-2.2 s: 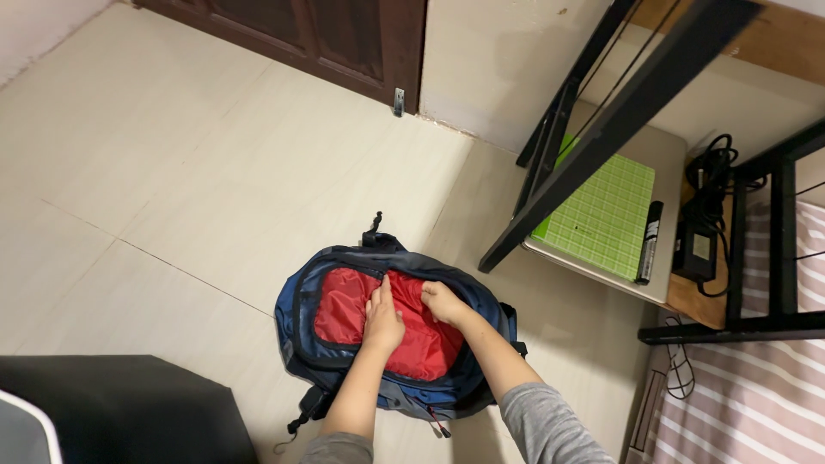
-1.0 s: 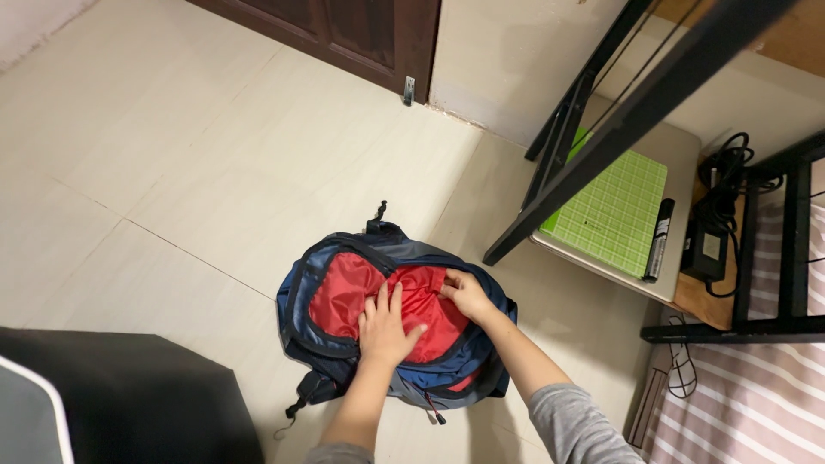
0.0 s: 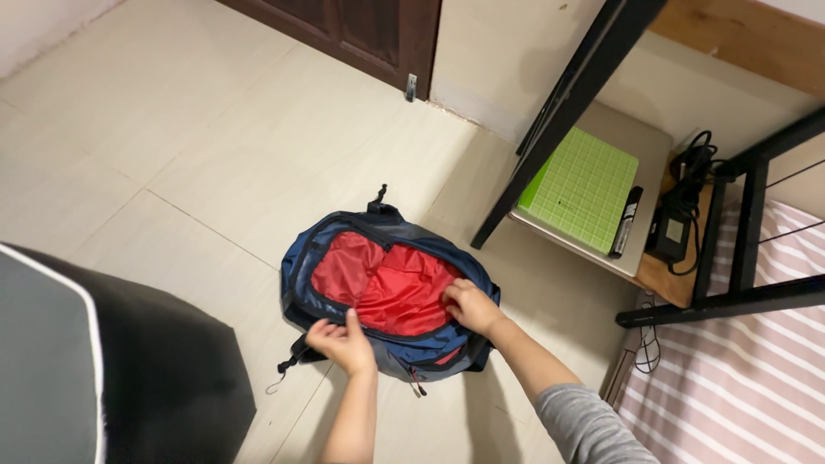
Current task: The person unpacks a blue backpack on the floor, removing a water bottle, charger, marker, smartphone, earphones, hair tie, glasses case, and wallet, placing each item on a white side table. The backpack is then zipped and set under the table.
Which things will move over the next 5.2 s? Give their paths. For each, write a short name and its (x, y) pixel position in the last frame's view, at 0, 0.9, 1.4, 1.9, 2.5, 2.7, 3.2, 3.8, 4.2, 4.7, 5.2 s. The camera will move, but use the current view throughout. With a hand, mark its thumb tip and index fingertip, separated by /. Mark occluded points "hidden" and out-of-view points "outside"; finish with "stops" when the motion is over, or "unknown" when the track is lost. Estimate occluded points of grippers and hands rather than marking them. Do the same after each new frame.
left hand: (349, 312)/(326, 319) (417, 344)/(427, 319) (427, 333)/(415, 303) (427, 327)/(417, 302) (387, 303)/(393, 280) (380, 294)/(387, 276) (384, 305)/(391, 280) (350, 277)/(352, 259) (324, 262)/(324, 250) (371, 268)/(371, 257) (389, 282)/(384, 266)
right hand: (451, 310)/(446, 301) (453, 267)/(460, 255) (462, 295)/(460, 261) (447, 311)/(427, 298) (432, 315)/(416, 303) (422, 311)/(417, 298) (393, 301)/(396, 301) (369, 282)/(361, 276) (360, 282)/(347, 268) (390, 292)/(377, 283) (406, 296)/(394, 282)

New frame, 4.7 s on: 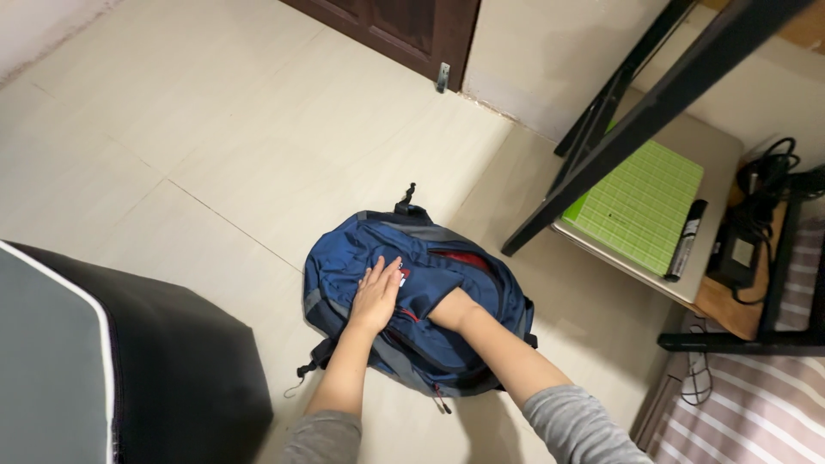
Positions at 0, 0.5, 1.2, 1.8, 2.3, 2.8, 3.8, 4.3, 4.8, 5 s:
blue backpack with red lining: (415, 302) (418, 306) (418, 307) (417, 310) (425, 317) stops
white wired earphones: hidden hidden (468, 310) (487, 289) (510, 301) (494, 315) (528, 300) (492, 314) (488, 315) (501, 322)
left hand: (398, 272)/(397, 258) (416, 288)/(411, 268) (454, 321)/(446, 287) (463, 315)/(460, 291) (463, 318)/(472, 308) (450, 264)/(457, 284) (459, 301)/(459, 301) (481, 280)/(487, 282) (445, 271)/(456, 265) (469, 288)/(479, 278)
right hand: (417, 299)/(404, 289) (433, 303)/(422, 288) (472, 309)/(480, 305) (491, 279)/(494, 280) (521, 256)/(517, 257) (485, 308)/(472, 288) (540, 257)/(530, 282) (497, 323)/(478, 296) (494, 291)/(483, 290) (497, 298)/(496, 291)

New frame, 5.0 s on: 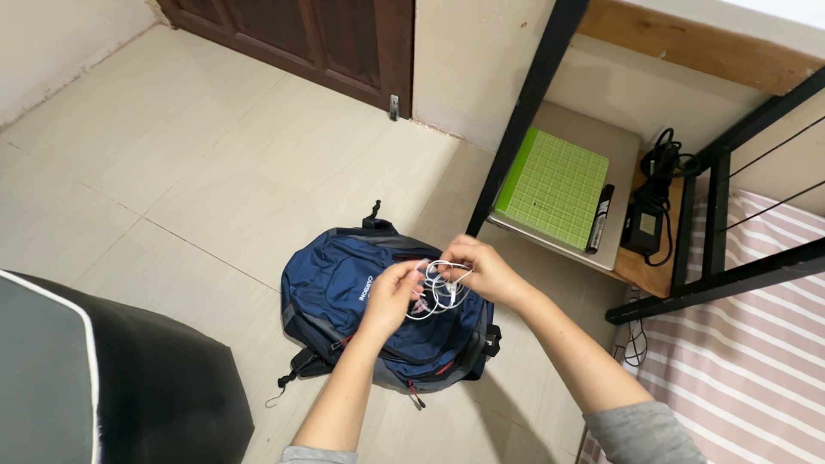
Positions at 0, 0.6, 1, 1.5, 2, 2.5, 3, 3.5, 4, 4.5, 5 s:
white wired earphones: (440, 287) (474, 278) (607, 207) outside outside outside outside stops
left hand: (418, 270)/(427, 261) (435, 253)/(440, 242) (490, 190)/(503, 176) (774, 56)/(817, 11) outside outside outside outside (512, 143)/(523, 123) (416, 272)/(421, 263) (418, 319)/(418, 301)
right hand: (441, 275)/(440, 269) (469, 266)/(466, 261) (603, 192)/(596, 184) outside outside outside outside outside (562, 156)/(547, 137) (457, 285)/(447, 271) (442, 336)/(427, 318)

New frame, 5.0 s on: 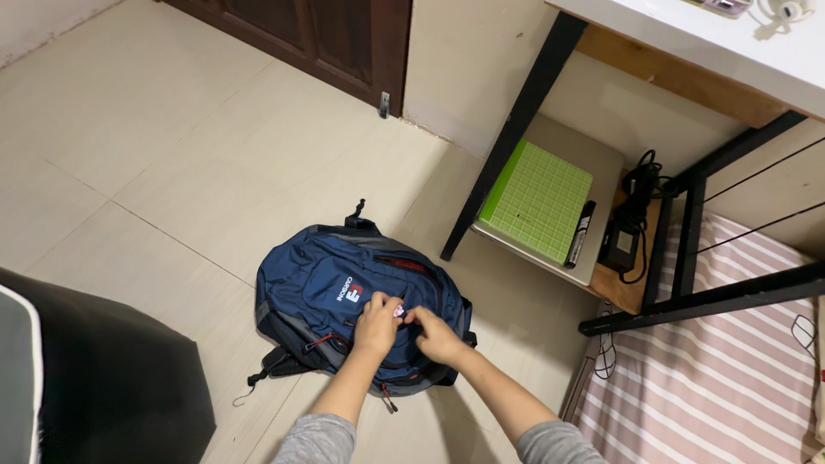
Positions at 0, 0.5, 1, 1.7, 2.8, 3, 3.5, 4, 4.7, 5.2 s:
keys with pink and blue beaded keychain: (400, 312) (380, 317) (383, 315) (399, 314) (431, 300) (445, 302) (505, 291) (667, 247) outside (764, 47)
left hand: (399, 320)/(401, 302) (361, 311)/(368, 311) (364, 304)/(370, 308) (374, 305)/(390, 300) (421, 279)/(434, 270) (440, 283)/(451, 278) (497, 288)/(483, 275) (630, 213)/(625, 196) outside outside
right hand: (423, 339)/(408, 320) (428, 348)/(404, 331) (420, 346)/(406, 324) (421, 301)/(426, 305) (455, 275)/(434, 264) (445, 289)/(442, 266) (503, 273)/(492, 252) (669, 213)/(639, 189) outside outside/(773, 14)

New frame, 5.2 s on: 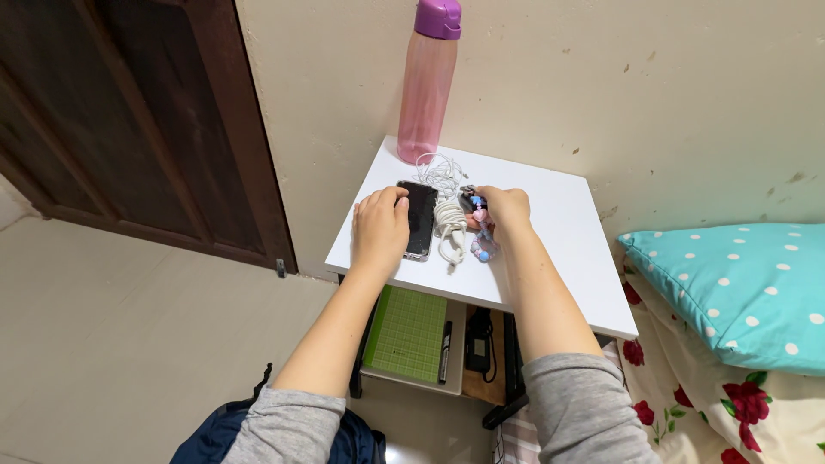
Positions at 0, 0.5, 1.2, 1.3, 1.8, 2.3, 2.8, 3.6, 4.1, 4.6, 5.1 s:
blue backpack with red lining: (239, 432) (239, 432) (239, 432) (239, 432) (239, 432) outside outside outside outside outside outside
left hand: (405, 200)/(403, 194) (409, 205)/(406, 195) (401, 264)/(406, 249) (382, 296)/(386, 283) (306, 406)/(313, 397) outside/(320, 462) outside outside outside outside outside
right hand: (481, 188)/(480, 200) (477, 198)/(488, 216) (437, 259)/(441, 245) (414, 295)/(413, 284) (362, 393)/(358, 385) outside/(349, 455) outside/(359, 440) outside/(376, 429) outside/(368, 430) outside/(347, 436) (374, 459)/(377, 435)

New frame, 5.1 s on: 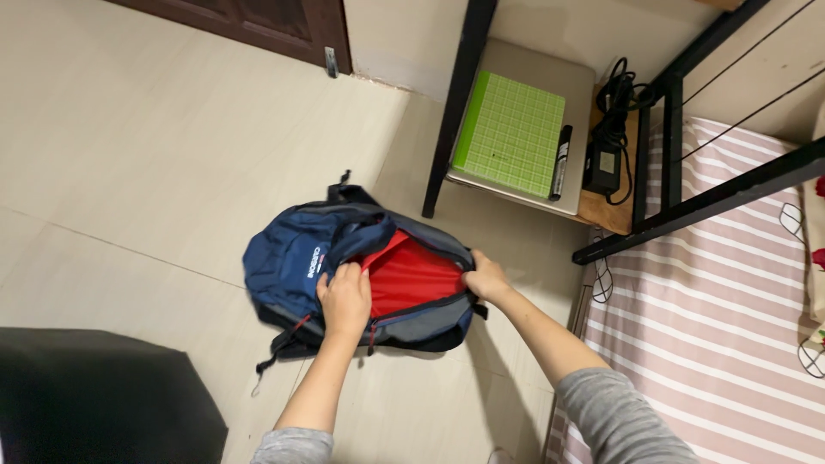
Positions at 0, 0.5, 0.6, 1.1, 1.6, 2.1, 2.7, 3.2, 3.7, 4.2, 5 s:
blue backpack with red lining: (358, 277) (360, 277) (359, 283) (371, 290) (371, 295) (352, 289) (353, 284) (358, 289) (384, 305) stops
light blue glasses case: hidden (355, 253) (355, 253) (359, 261) (362, 268) (365, 274) (432, 283) (495, 251) (588, 208) outside outside
left hand: (365, 272)/(360, 273) (343, 257)/(338, 254) (337, 259)/(331, 256) (346, 268)/(340, 266) (343, 271)/(338, 273) (333, 262)/(326, 260) (367, 280)/(359, 278) (398, 289)/(394, 282) (548, 215)/(502, 150) (817, 44)/outside outside
right hand: (465, 277)/(467, 258) (428, 267)/(417, 249) (414, 273)/(407, 261) (375, 276)/(365, 244) (345, 257)/(345, 233) (372, 281)/(373, 259) (473, 276)/(445, 259) (544, 260)/(515, 231) (630, 243)/(609, 194) outside outside

